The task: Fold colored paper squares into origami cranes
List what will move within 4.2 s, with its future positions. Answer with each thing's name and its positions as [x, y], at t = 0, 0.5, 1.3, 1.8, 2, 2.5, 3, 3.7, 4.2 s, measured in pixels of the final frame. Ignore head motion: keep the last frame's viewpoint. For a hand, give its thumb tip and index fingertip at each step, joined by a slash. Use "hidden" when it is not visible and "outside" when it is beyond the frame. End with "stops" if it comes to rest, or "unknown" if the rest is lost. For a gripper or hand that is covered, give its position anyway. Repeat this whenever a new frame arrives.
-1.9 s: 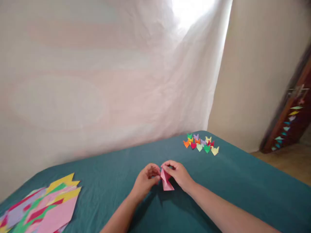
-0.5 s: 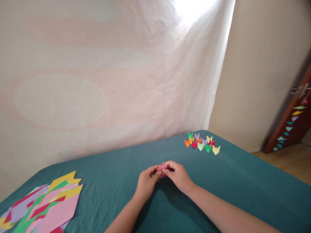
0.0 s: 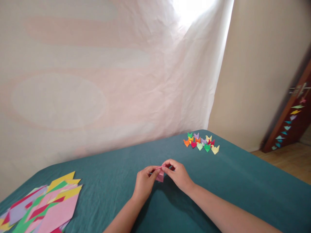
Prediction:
pink origami paper crane: [160, 174] [159, 177] [158, 178] [158, 173] [159, 173] [161, 176] [158, 170] stops
left hand: [159, 169]/[162, 170] [159, 170]/[161, 173] [156, 170]/[159, 174] [155, 166]/[156, 169] [156, 166]/[157, 170] [160, 170]/[158, 174] [155, 170]/[154, 172] [158, 171]/[157, 169] [157, 171]/[155, 173]
right hand: [164, 167]/[163, 169] [162, 170]/[162, 171] [163, 170]/[163, 172] [162, 170]/[160, 171] [161, 171]/[160, 175] [161, 172]/[162, 177] [161, 173]/[160, 170] [164, 167]/[163, 167] [164, 167]/[163, 164]

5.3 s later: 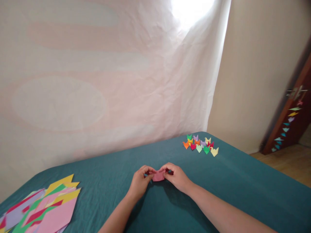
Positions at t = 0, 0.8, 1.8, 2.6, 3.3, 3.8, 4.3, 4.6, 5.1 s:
pink origami paper crane: [158, 176] [160, 180] stops
left hand: [153, 176]/[156, 174] [154, 181]/[158, 177] [153, 184]/[157, 178] [153, 182]/[157, 179] [153, 182]/[157, 179] [154, 182]/[158, 180] [155, 181]/[157, 177] [154, 179]/[157, 175] [158, 182]/[159, 174]
right hand: [165, 174]/[160, 173] [165, 180]/[159, 178] [162, 182]/[158, 177] [164, 180]/[158, 177] [163, 179]/[160, 178] [161, 181]/[159, 180] [161, 183]/[160, 184] [160, 183]/[162, 187] [162, 179]/[160, 177]

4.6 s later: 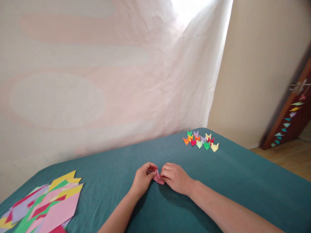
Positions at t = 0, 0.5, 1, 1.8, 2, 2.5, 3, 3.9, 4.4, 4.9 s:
pink origami paper crane: [158, 177] [159, 175] [160, 175] [160, 176] [161, 177] [160, 178] [161, 178] [161, 169] [162, 172] [162, 175]
left hand: [155, 174]/[157, 170] [159, 177]/[159, 169] [158, 175]/[160, 173] [158, 176]/[159, 174] [158, 177]/[159, 174] [157, 178]/[160, 175] [159, 178]/[160, 176] [162, 172]/[161, 167] [160, 172]/[159, 168] [160, 175]/[160, 171]
right hand: [161, 178]/[162, 181] [162, 174]/[160, 172] [163, 173]/[162, 172] [163, 175]/[161, 173] [164, 177]/[161, 174] [165, 177]/[161, 176] [164, 178]/[162, 178] [162, 170]/[160, 171] [165, 165]/[162, 163] [164, 169]/[162, 169]

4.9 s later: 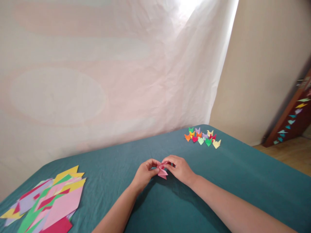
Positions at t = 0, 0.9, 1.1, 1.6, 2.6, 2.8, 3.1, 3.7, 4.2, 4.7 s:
pink origami paper crane: [163, 171] [162, 173] [164, 174] [163, 174] [169, 175] [168, 172] [159, 163] [159, 164] [158, 164] [159, 173]
left hand: [161, 170]/[162, 167] [159, 168]/[161, 171] [161, 169]/[161, 171] [161, 167]/[161, 167] [167, 173]/[169, 172] [167, 171]/[169, 171] [158, 163]/[160, 164] [158, 165]/[160, 165] [159, 165]/[159, 164] [161, 168]/[163, 169]
right hand: [165, 165]/[163, 165] [166, 165]/[162, 166] [165, 164]/[161, 161] [164, 164]/[164, 165] [165, 164]/[166, 166] [166, 160]/[165, 162] [165, 160]/[165, 157] [162, 163]/[161, 163] stops

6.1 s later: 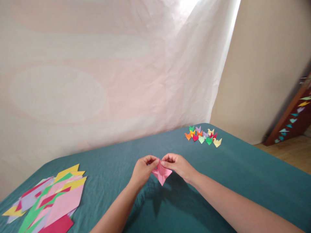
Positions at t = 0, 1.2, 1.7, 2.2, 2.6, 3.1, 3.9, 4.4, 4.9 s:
pink origami paper crane: [162, 172] [160, 174] [163, 176] [161, 177] [164, 176] stops
left hand: [160, 161]/[160, 163] [159, 160]/[159, 164] [160, 161]/[161, 165] [160, 162]/[161, 166] [162, 163]/[161, 168] [161, 166]/[160, 170] [161, 171]/[163, 176] [158, 167]/[159, 173] [159, 167]/[160, 172]

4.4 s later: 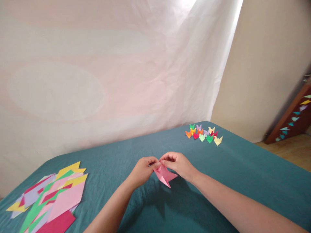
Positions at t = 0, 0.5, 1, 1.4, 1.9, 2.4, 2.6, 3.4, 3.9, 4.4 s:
pink origami paper crane: [165, 174] [164, 175] [165, 174] [165, 174] [165, 175] [164, 176] [162, 168] stops
left hand: [159, 165]/[159, 171] [160, 165]/[161, 170] [161, 165]/[161, 169] [159, 165]/[160, 170] [159, 165]/[160, 170] [159, 165]/[161, 169] [157, 160]/[157, 165] [161, 161]/[162, 165] [159, 160]/[161, 165] [159, 158]/[160, 164]

